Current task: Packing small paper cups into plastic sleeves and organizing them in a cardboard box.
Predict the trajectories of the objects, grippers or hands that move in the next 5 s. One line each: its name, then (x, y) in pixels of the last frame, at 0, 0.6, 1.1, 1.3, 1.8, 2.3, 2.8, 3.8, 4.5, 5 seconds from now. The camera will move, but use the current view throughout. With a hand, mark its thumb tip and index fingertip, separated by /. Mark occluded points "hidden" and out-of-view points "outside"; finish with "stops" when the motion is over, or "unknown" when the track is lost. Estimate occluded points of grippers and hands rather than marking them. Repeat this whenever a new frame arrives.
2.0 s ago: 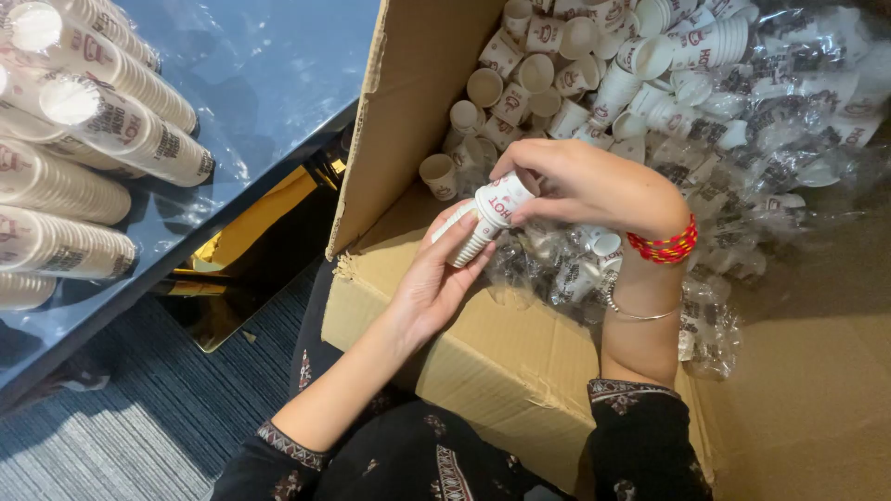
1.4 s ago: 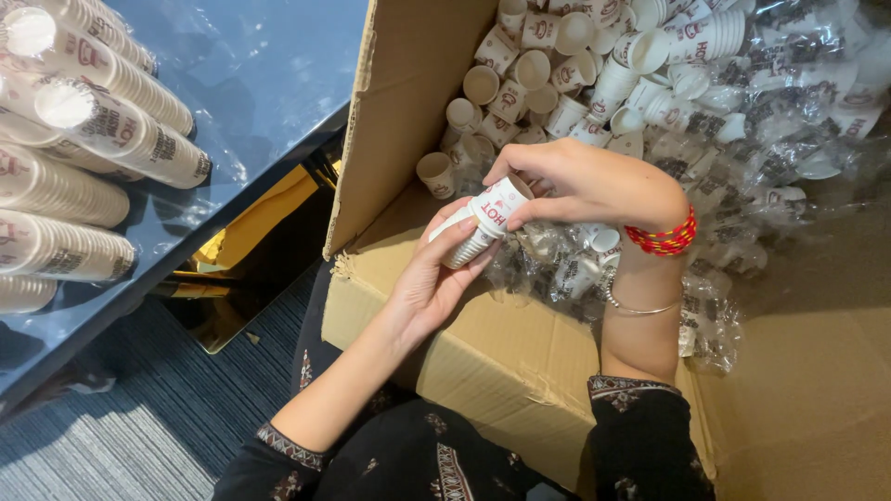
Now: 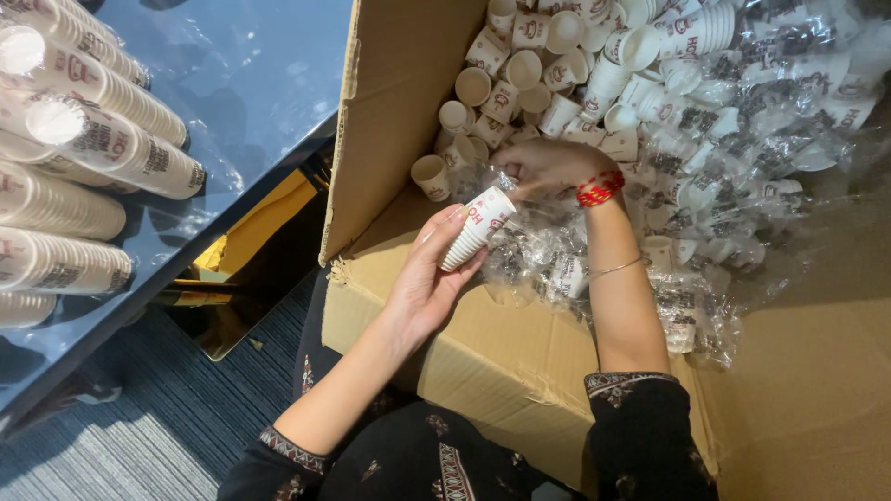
white paper cup: hidden (523, 180) (526, 181) (527, 184) (501, 201) hidden hidden hidden hidden hidden
white paper cup: (635, 49) (635, 49) (635, 49) (635, 49) (635, 49) (635, 49) (641, 29) (634, 55) (564, 138) (500, 202)
right hand: (510, 202)/(496, 183) (531, 215)/(496, 164) (532, 170)/(491, 168) (533, 167)/(491, 170) (523, 202)/(484, 182) (552, 135)/(552, 89) (583, 104)/(608, 47) (658, 45)/(655, 36) (565, 153)/(588, 140) (512, 220)/(485, 180)

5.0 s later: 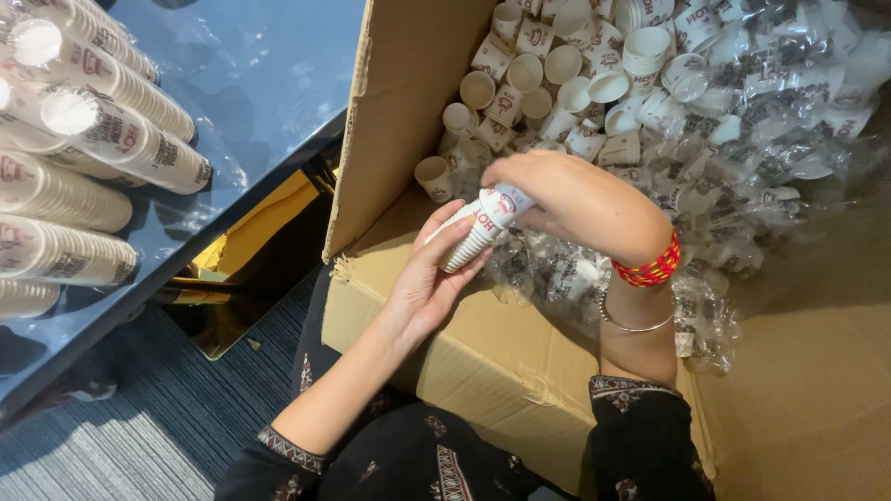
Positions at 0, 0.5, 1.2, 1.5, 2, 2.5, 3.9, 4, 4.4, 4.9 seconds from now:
white paper cup: hidden hidden (554, 133) (539, 129) (494, 162) (498, 169) (498, 195) hidden hidden hidden
white paper cup: hidden hidden hidden hidden hidden hidden hidden hidden (541, 150) (536, 117)
left hand: (464, 224)/(461, 203) (459, 217)/(459, 202) (460, 222)/(465, 207) (455, 220)/(462, 204) (443, 217)/(447, 201) (442, 215)/(449, 201) (465, 225)/(488, 200) (467, 226)/(491, 203) (473, 230)/(481, 210) (458, 215)/(484, 219)
right hand: (515, 222)/(488, 181) (532, 149)/(529, 111) (561, 117)/(564, 111) (547, 118)/(565, 107) (506, 188)/(490, 137) (511, 201)/(493, 141) (513, 208)/(483, 164) (513, 179)/(482, 146) (558, 161)/(555, 150) (565, 111)/(561, 107)

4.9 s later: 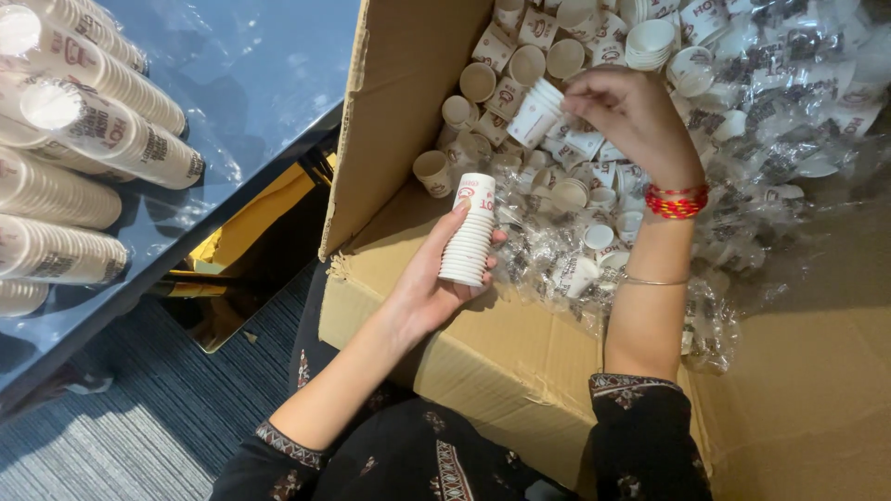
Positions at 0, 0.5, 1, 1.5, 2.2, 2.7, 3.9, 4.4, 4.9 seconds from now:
white paper cup: (539, 110) (571, 91) (559, 89) (503, 184) hidden hidden hidden hidden hidden
white paper cup: hidden hidden hidden hidden hidden hidden hidden (533, 140) (496, 182)
left hand: (458, 209)/(484, 213) (457, 207)/(485, 214) (463, 211)/(485, 215) (476, 218)/(494, 218) (477, 215)/(497, 225) (478, 216)/(500, 227) (468, 209)/(497, 222) stops
right hand: (569, 104)/(564, 99) (591, 69)/(592, 67) (584, 64)/(580, 71) (514, 203)/(489, 167) (503, 131)/(493, 107) (540, 110)/(532, 94) (527, 132)/(519, 108) (521, 147)/(510, 136) (500, 151)/(489, 138)

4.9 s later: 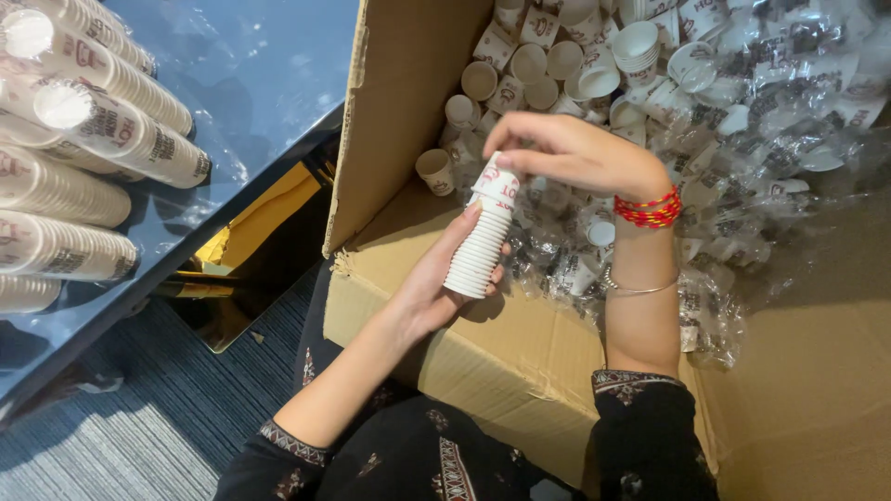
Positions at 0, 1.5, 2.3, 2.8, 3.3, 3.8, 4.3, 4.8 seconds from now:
stack of white paper cups: (480, 242) (204, 115) stops
white paper cup: hidden hidden (462, 108) (493, 88) (194, 98) (149, 52) hidden hidden
clear plastic sleeve: hidden hidden hidden hidden hidden hidden (498, 203) (493, 171)
left hand: (471, 207)/(495, 217) (280, 174)/(196, 151) (440, 271)/(442, 239) (443, 226)/(410, 170) (246, 91)/(153, 58) (174, 51)/(128, 22) (448, 242)/(450, 216) (455, 228)/(453, 191)
right hand: (502, 151)/(491, 137) (560, 139)/(556, 85) (467, 124)/(453, 94) (506, 101)/(523, 50) (525, 191)/(550, 94) (569, 176)/(620, 92) (540, 155)/(542, 102) (518, 161)/(509, 135)

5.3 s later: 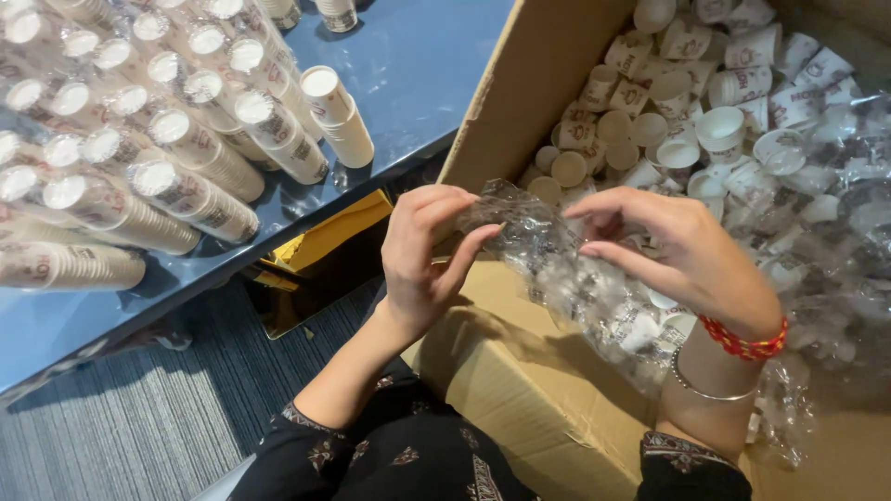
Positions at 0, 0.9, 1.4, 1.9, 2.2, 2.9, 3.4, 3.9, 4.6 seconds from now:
stack of white paper cups: (338, 118) (338, 118) (338, 118) (338, 118) (338, 118) (338, 118) (353, 129) (356, 126) (370, 120)
clear plastic sleeve: (536, 239) (406, 290) (377, 170) (383, 118) (393, 101) (405, 91) (401, 63) (353, 56) (353, 80)
left hand: (492, 226)/(465, 196) (398, 196)/(402, 198) (295, 74)/(293, 85) (309, 61)/(297, 60) (305, 68)/(304, 65) (338, 110)/(333, 94) (344, 141)/(319, 89) (349, 160)/(319, 106) (384, 175)/(328, 120)
right hand: (590, 255)/(572, 212) (443, 206)/(448, 205) (368, 82)/(353, 67) (367, 108)/(360, 85) (372, 110)/(356, 69) (387, 121)/(383, 109) (403, 143)/(390, 119) (401, 161)/(386, 130) (402, 179)/(398, 161)

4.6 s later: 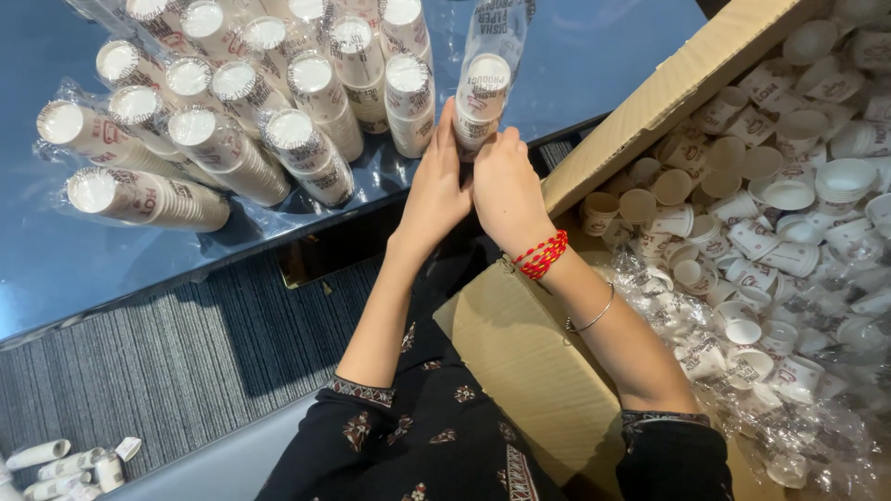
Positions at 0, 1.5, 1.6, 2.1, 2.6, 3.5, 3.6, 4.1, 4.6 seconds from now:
stack of white paper cups: (482, 106) (747, 324) (798, 349) (810, 300) (698, 268) (680, 284) (674, 281) (666, 281) (665, 292)
clear plastic sleeve: (490, 63) (720, 326) (755, 355) (724, 299) (664, 233) (628, 279) (623, 277) (624, 279) (624, 290)
left hand: (475, 165)/(440, 96) (683, 348)/(706, 233) (685, 356)/(723, 242) (670, 360)/(672, 239) (659, 318)/(650, 248) (636, 297)/(645, 259) (630, 290)/(639, 255) (635, 290)/(645, 262) (634, 298)/(647, 271)
right hand: (491, 174)/(492, 154) (870, 313)/(841, 336) outside/(872, 360) outside/(875, 334) (867, 327)/outside (593, 317)/(601, 284) (595, 320)/(605, 280) (610, 311)/(612, 283) (608, 310)/(607, 298)

